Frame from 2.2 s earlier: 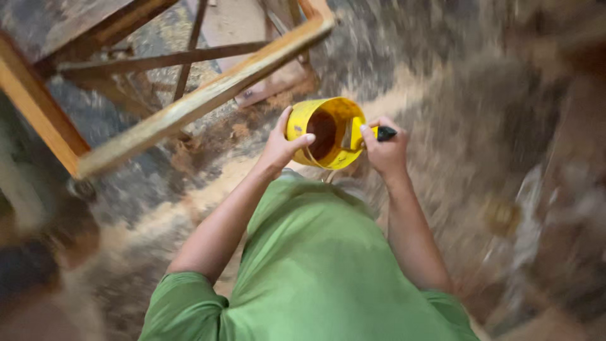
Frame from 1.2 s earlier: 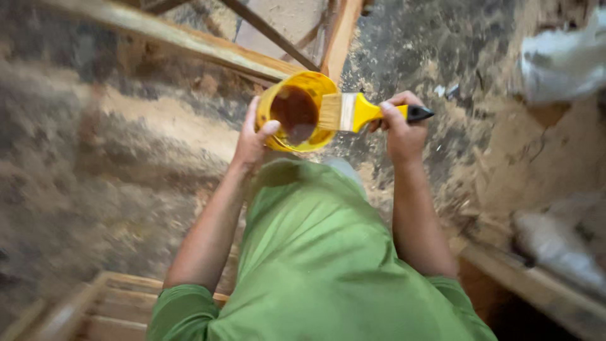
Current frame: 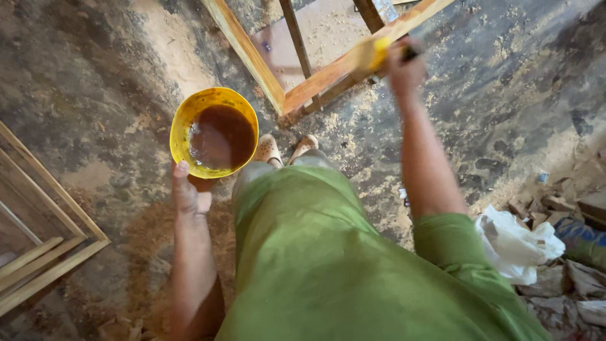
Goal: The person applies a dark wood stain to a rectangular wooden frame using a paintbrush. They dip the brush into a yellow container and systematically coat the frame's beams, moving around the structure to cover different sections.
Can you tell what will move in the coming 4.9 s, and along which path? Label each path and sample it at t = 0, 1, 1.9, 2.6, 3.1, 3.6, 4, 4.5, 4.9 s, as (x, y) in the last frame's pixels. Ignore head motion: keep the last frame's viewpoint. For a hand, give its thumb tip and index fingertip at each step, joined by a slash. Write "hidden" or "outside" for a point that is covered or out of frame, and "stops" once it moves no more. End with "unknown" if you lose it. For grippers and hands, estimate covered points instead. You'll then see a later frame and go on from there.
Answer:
yellow plastic container: (214, 133) (270, 98) (277, 139) (256, 176) (354, 101) outside outside outside outside
yellow-handled paintbrush: (383, 54) (357, 65) outside (334, 76) outside outside outside outside outside
left hand: (183, 164)/(187, 138) (237, 124)/(241, 102) (265, 177)/(253, 149) (239, 213)/(232, 185) (333, 128)/(316, 95) (461, 21)/(426, 0) outside outside outside
right hand: (386, 44)/(389, 48) (376, 52)/(378, 52) outside (343, 68)/(344, 67) outside outside outside outside outside

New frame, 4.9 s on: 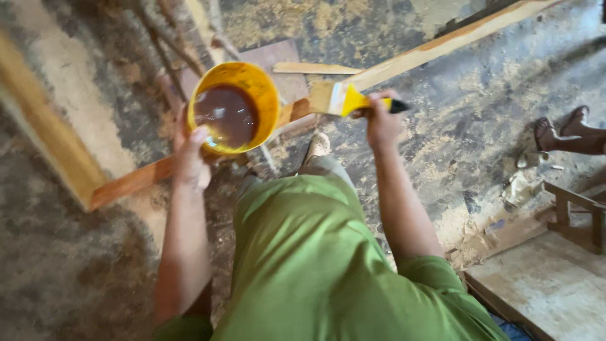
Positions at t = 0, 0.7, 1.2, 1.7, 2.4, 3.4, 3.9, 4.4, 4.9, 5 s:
yellow plastic container: (234, 108) (318, 102) (269, 139) (195, 188) (316, 95) (454, 27) outside outside outside outside
yellow-handled paintbrush: (355, 100) (476, 39) (392, 67) (260, 130) (462, 50) (527, 15) outside outside (549, 12) (555, 8)
left hand: (205, 131)/(195, 100) (300, 132)/(286, 103) (250, 180)/(237, 143) (170, 238)/(165, 191) (298, 125)/(286, 96) (452, 42)/(424, 25) (542, 3)/outside outside outside outside
right hand: (372, 98)/(373, 100) (469, 39)/(467, 46) (381, 77)/(387, 77) (261, 138)/(262, 134) (473, 41)/(475, 47) (540, 9)/(539, 5) outside outside (549, 31)/(555, 19) (555, 20)/(557, 10)

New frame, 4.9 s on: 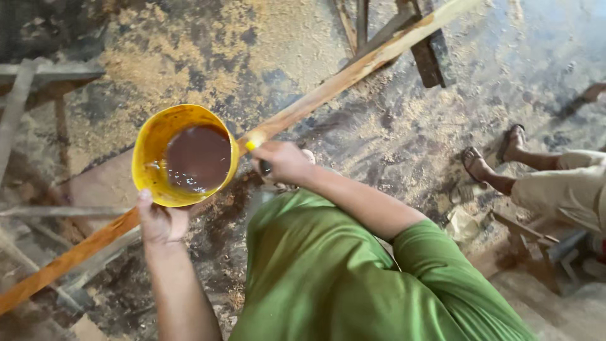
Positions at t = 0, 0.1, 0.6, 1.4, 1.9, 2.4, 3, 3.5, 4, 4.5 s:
yellow plastic container: (185, 155) (186, 149) (265, 103) (397, 39) (356, 42) (348, 38) outside outside outside outside
yellow-handled paintbrush: (254, 149) (254, 146) (451, 27) (439, 17) (456, 15) (491, 5) outside outside outside outside
left hand: (147, 189)/(162, 158) (147, 184)/(161, 154) (236, 131)/(240, 111) (394, 51)/(348, 32) (343, 56)/(310, 47) (332, 52)/(311, 39) (431, 5)/outside outside outside outside
right hand: (265, 163)/(261, 155) (262, 155)/(258, 148) (460, 19)/(462, 22) (438, 14)/(444, 14) (477, 4)/(478, 7) (493, 4)/(493, 8) outside outside outside outside

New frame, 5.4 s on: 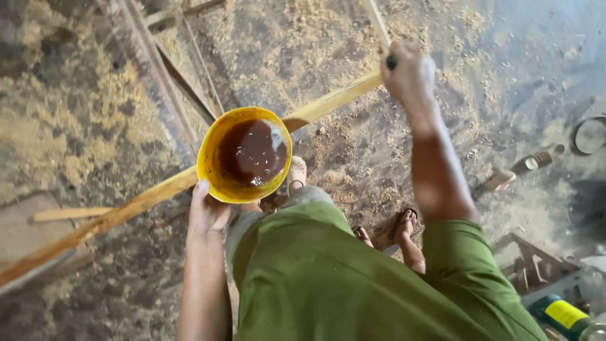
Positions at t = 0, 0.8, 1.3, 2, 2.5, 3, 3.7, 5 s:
yellow plastic container: (244, 155) (208, 188) (103, 284) (25, 339) (35, 274) (39, 226) (27, 215) outside
yellow-handled paintbrush: (391, 60) (382, 77) (154, 196) (141, 204) (282, 118) (186, 151) (334, 74) (182, 210)
left hand: (204, 181)/(218, 158) (178, 230)/(190, 203) (83, 329)/(99, 291) outside outside/(27, 277) outside/(25, 233) outside/(10, 224) outside
right hand: (378, 61)/(381, 61) (382, 67)/(382, 69) (159, 201)/(149, 194) (150, 200)/(149, 199) (278, 108)/(292, 104) (170, 144)/(179, 141) (329, 80)/(325, 90) (193, 219)/(194, 213)

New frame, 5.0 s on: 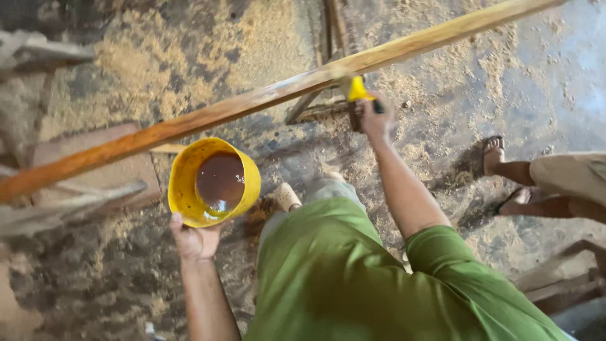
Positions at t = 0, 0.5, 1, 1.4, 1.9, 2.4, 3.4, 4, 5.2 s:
yellow plastic container: (214, 183) (323, 132) (403, 115) (425, 111) (431, 110) (429, 107) (378, 126) (370, 138) (285, 189)
yellow-handled paintbrush: (358, 91) (479, 84) (518, 93) (473, 103) (479, 106) (497, 97) (455, 73) (480, 52) (301, 124)
left hand: (176, 214)/(190, 184) (301, 153)/(297, 124) (388, 126)/(371, 108) (419, 115)/(386, 99) (431, 114)/(399, 95) (423, 108)/(393, 96) (365, 135)/(358, 129) (356, 154)/(346, 141) (269, 214)/(265, 196)
right hand: (367, 101)/(368, 96) (500, 92)/(494, 98) (559, 91)/(544, 92) (488, 102)/(483, 99) (498, 112)/(498, 110) (521, 106)/(515, 99) (468, 97)/(473, 90) (470, 78)/(476, 67) (318, 142)/(314, 133)

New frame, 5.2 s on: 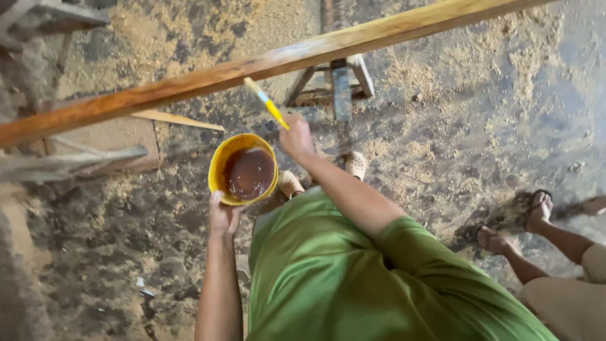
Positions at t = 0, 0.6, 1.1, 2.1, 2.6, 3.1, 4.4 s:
yellow plastic container: (243, 170) (258, 158) (267, 145) (252, 149) (169, 203) (91, 235) outside
yellow-handled paintbrush: (268, 104) (270, 155) (297, 137) (414, 58) (239, 101) (103, 139) (3, 210)
left hand: (218, 193)/(224, 174) (250, 172)/(232, 149) (254, 156)/(242, 138) (232, 174)/(240, 161) (150, 228)/(155, 208) (68, 263)/(76, 241) outside
right hand: (285, 125)/(281, 115) (285, 159)/(292, 156) (316, 143)/(316, 138) (396, 80)/(404, 71) (233, 121)/(237, 108) (110, 161)/(109, 151) (7, 212)/(23, 208)

